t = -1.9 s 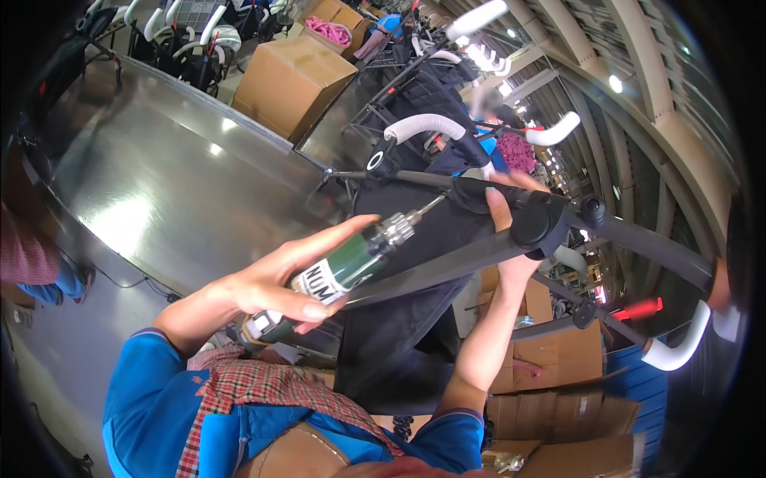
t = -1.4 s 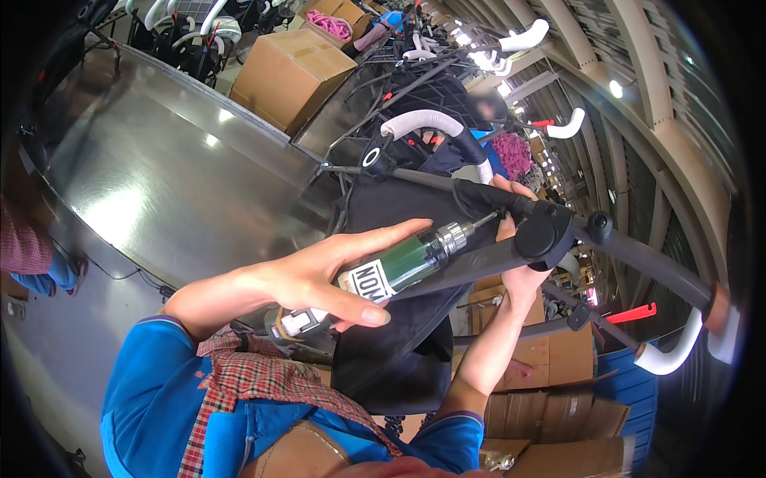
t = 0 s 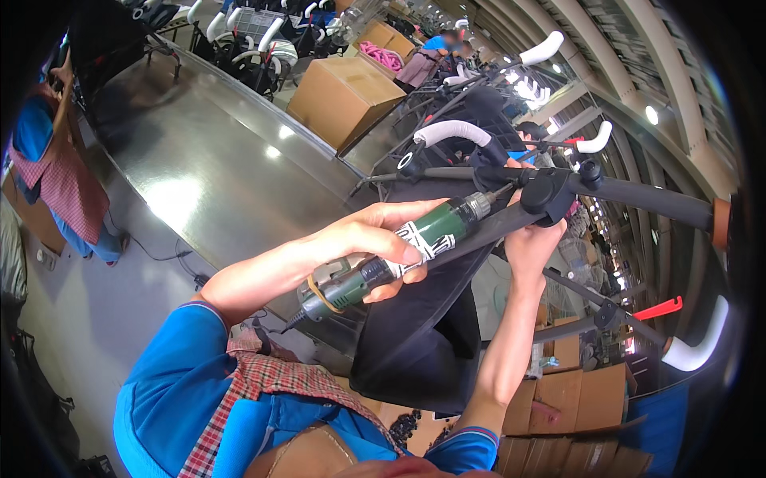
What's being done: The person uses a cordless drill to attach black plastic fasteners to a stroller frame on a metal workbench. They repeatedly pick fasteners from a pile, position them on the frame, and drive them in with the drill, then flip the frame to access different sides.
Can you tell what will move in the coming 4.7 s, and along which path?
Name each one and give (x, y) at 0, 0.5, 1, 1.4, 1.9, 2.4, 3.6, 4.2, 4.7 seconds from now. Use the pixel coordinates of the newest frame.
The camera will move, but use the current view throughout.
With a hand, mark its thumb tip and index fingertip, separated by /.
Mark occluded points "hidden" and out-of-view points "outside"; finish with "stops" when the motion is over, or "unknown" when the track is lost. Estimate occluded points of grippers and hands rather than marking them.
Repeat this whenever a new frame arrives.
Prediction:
green electric drill: (401, 251) (397, 254) (383, 246) (261, 310) (222, 337) (242, 280) (267, 307) (333, 399) (382, 447)
black stroller frame with white handles: (455, 251) (453, 253) (463, 268) (431, 255) (291, 136) (163, 73) stops
black stroller frame with white handles: (461, 119) (461, 119) (461, 119) (461, 119) (461, 119) (461, 119) (446, 214) (413, 251) (413, 251)
left hand: (413, 255)/(457, 215) (400, 239)/(450, 229) (366, 222)/(441, 238) (260, 284)/(281, 295) (222, 318)/(232, 314) (250, 272)/(253, 270) (284, 301)/(284, 304) (345, 406)/(343, 395) (398, 456)/(389, 438)
right hand: (514, 193)/(520, 166) (517, 191)/(520, 168) (572, 263)/(586, 243) (469, 298)/(458, 291) (320, 177)/(311, 182) (330, 209)/(334, 209) (375, 277)/(381, 283) (408, 433)/(415, 431) (413, 457)/(415, 457)

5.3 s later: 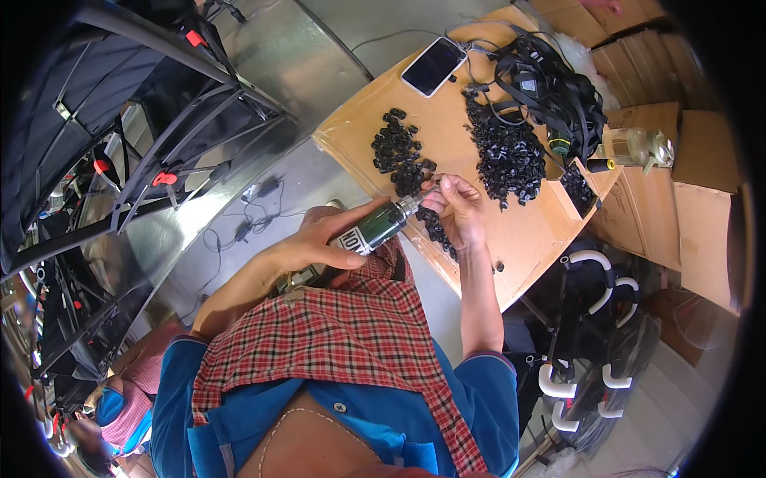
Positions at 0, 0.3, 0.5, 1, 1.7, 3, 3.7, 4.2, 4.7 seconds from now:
green electric drill: (349, 243) (354, 245) (354, 249) (351, 248) (260, 256) (130, 276) (129, 297) (126, 281) (124, 228)
black stroller frame with white handles: (120, 114) (120, 114) (120, 114) (120, 114) (120, 114) (120, 114) (120, 114) (132, 75) (113, 92)
small black plastic fastener: (438, 183) (445, 189) (446, 199) (442, 192) (327, 178) (100, 177) (91, 219) (91, 200) (94, 166)
left hand: (363, 263)/(385, 203) (368, 267)/(391, 208) (369, 265)/(393, 213) (353, 262)/(388, 213) (245, 271)/(300, 209) (121, 297)/(128, 218) (118, 319)/(125, 243) (115, 301)/(124, 227) (109, 227)/(113, 199)
right hand: (446, 180)/(435, 177) (454, 187)/(442, 185) (452, 197)/(442, 194) (498, 193)/(500, 186) (496, 190)/(498, 180) (114, 152)/(114, 165) (102, 145)/(109, 139) (118, 149)/(136, 143) (110, 152)/(111, 149)

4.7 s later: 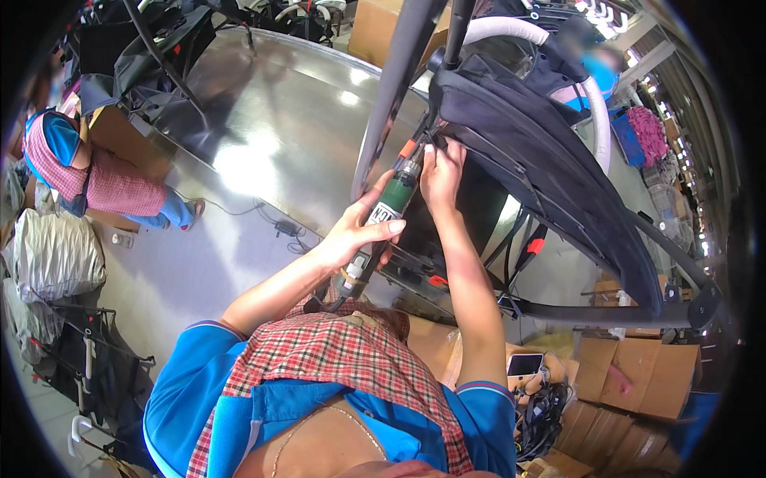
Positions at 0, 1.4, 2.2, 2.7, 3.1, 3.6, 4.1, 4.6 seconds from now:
green electric drill: (383, 223) (397, 204) (433, 344) (450, 382) (444, 369) (418, 332) (439, 306) (440, 299)
black stroller frame with white handles: (515, 173) (510, 168) (507, 203) stops
small black plastic fastener: hidden hidden hidden (502, 366) (507, 356) (500, 340) (535, 286) (524, 255)
left hand: (403, 225)/(393, 176) (404, 205)/(409, 167) (441, 352)/(455, 329) (459, 399)/(473, 365) (450, 393)/(475, 352) (422, 358)/(462, 325) (435, 330)/(478, 279) (447, 320)/(470, 260)
right hand: (430, 144)/(429, 139) (437, 137)/(432, 144) (490, 380)/(492, 378) (504, 367)/(503, 368) (514, 353)/(508, 353) (507, 337)/(504, 340) (572, 265)/(579, 260) (541, 234)/(542, 229)

